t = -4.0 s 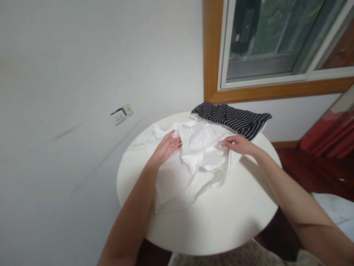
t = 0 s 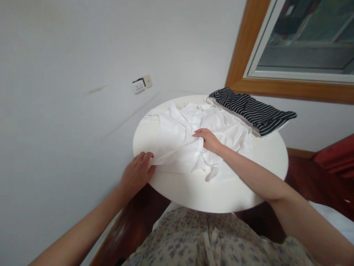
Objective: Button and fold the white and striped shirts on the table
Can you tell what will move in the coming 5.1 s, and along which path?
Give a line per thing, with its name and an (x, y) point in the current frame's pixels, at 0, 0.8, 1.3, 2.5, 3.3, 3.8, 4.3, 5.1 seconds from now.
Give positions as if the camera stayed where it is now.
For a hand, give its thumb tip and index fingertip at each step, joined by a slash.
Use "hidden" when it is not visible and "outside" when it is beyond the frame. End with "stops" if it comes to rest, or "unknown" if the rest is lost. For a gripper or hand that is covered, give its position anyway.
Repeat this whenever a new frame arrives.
white button-up shirt: (197, 140) (196, 138) (198, 139) (199, 148) (197, 154) (195, 153) (196, 154) (198, 158)
left hand: (153, 165)/(154, 160) (164, 167)/(178, 156) (170, 174)/(185, 163) (186, 129)/(177, 135) (188, 118)/(187, 120) (188, 118)/(187, 120) (186, 119)/(187, 115) (182, 119)/(183, 115)
right hand: (198, 142)/(192, 137) (199, 151)/(189, 148) (209, 163)/(200, 161) (235, 148)/(229, 145) (197, 121)/(194, 121) unknown

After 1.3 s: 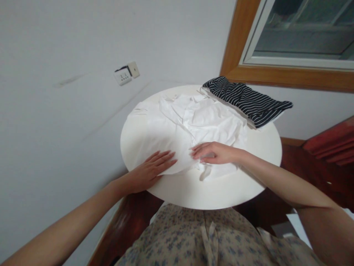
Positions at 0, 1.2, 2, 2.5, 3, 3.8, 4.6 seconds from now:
white button-up shirt: (190, 134) (192, 145) (191, 149) (188, 148) (190, 149) (192, 153) (187, 155)
left hand: (161, 173)/(177, 161) (177, 124)/(167, 131) (180, 111)/(179, 113) (179, 111)/(179, 113) (178, 112)/(178, 107) (173, 113)/(175, 109) (142, 106)/(141, 107)
right hand: (201, 160)/(193, 159) (229, 144)/(223, 140) (189, 114)/(187, 115) unknown

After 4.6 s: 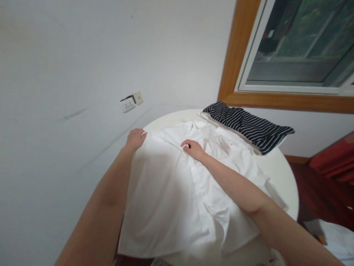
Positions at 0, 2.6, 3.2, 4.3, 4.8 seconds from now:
white button-up shirt: (192, 185) (199, 206) (199, 205) (204, 198) (204, 201)
right hand: (185, 148)/(182, 147) (219, 142)/(222, 144) (219, 143)/(222, 143) (216, 132)/(217, 129) (199, 150)/(201, 140)

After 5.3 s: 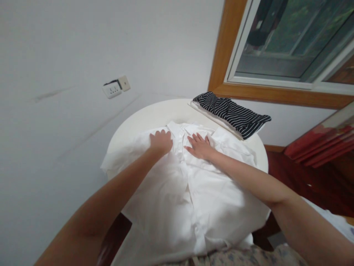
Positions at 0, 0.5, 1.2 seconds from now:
left hand: (172, 142)/(171, 135) (188, 139)/(189, 133) (183, 139)/(186, 134)
right hand: (185, 147)/(188, 137) (208, 130)/(205, 127) unknown

